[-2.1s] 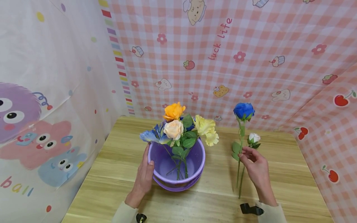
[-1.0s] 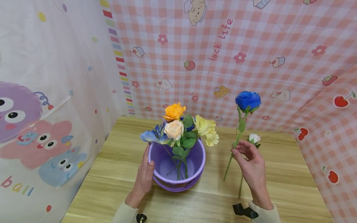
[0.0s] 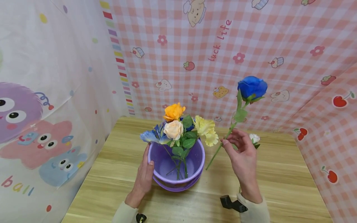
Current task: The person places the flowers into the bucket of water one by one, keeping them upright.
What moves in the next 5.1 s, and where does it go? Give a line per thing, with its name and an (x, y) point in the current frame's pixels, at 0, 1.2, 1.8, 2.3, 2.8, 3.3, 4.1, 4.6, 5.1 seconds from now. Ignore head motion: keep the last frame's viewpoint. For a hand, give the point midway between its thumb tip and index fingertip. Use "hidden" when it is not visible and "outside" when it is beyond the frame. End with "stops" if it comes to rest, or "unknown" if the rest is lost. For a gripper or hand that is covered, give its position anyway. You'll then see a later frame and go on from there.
blue rose with green stem: (239, 117) (205, 127) (197, 135) (196, 137) (193, 143) (201, 148) stops
white rose with green stem: (254, 140) (254, 140) (254, 140) (254, 140) (254, 140) (254, 140) (254, 140) (254, 140) (246, 156)
right hand: (224, 135) (196, 144) (191, 150) (190, 151) (189, 152) (201, 150) (235, 149) (241, 153) (244, 156)

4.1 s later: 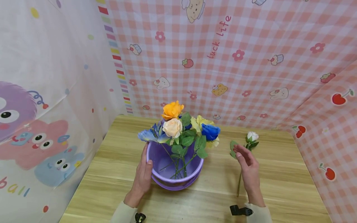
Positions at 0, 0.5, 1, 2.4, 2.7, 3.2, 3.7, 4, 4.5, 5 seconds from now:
white rose with green stem: (249, 147) (249, 147) (246, 155) (247, 155) (248, 155) (248, 156) (250, 156) (251, 155) (253, 153) (257, 147)
right hand: (234, 147) (240, 151) (243, 154) (240, 160) (240, 160) (240, 159) (241, 160) (242, 158) (243, 154) (245, 150)

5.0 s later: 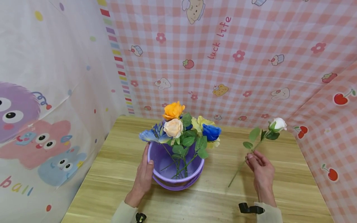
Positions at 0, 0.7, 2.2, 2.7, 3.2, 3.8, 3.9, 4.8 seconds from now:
white rose with green stem: (256, 147) (258, 138) (234, 124) (226, 120) (210, 124) (197, 134) (196, 136) (194, 139)
right hand: (246, 150) (245, 145) (222, 138) (214, 133) (200, 137) (190, 146) (190, 147) (188, 149)

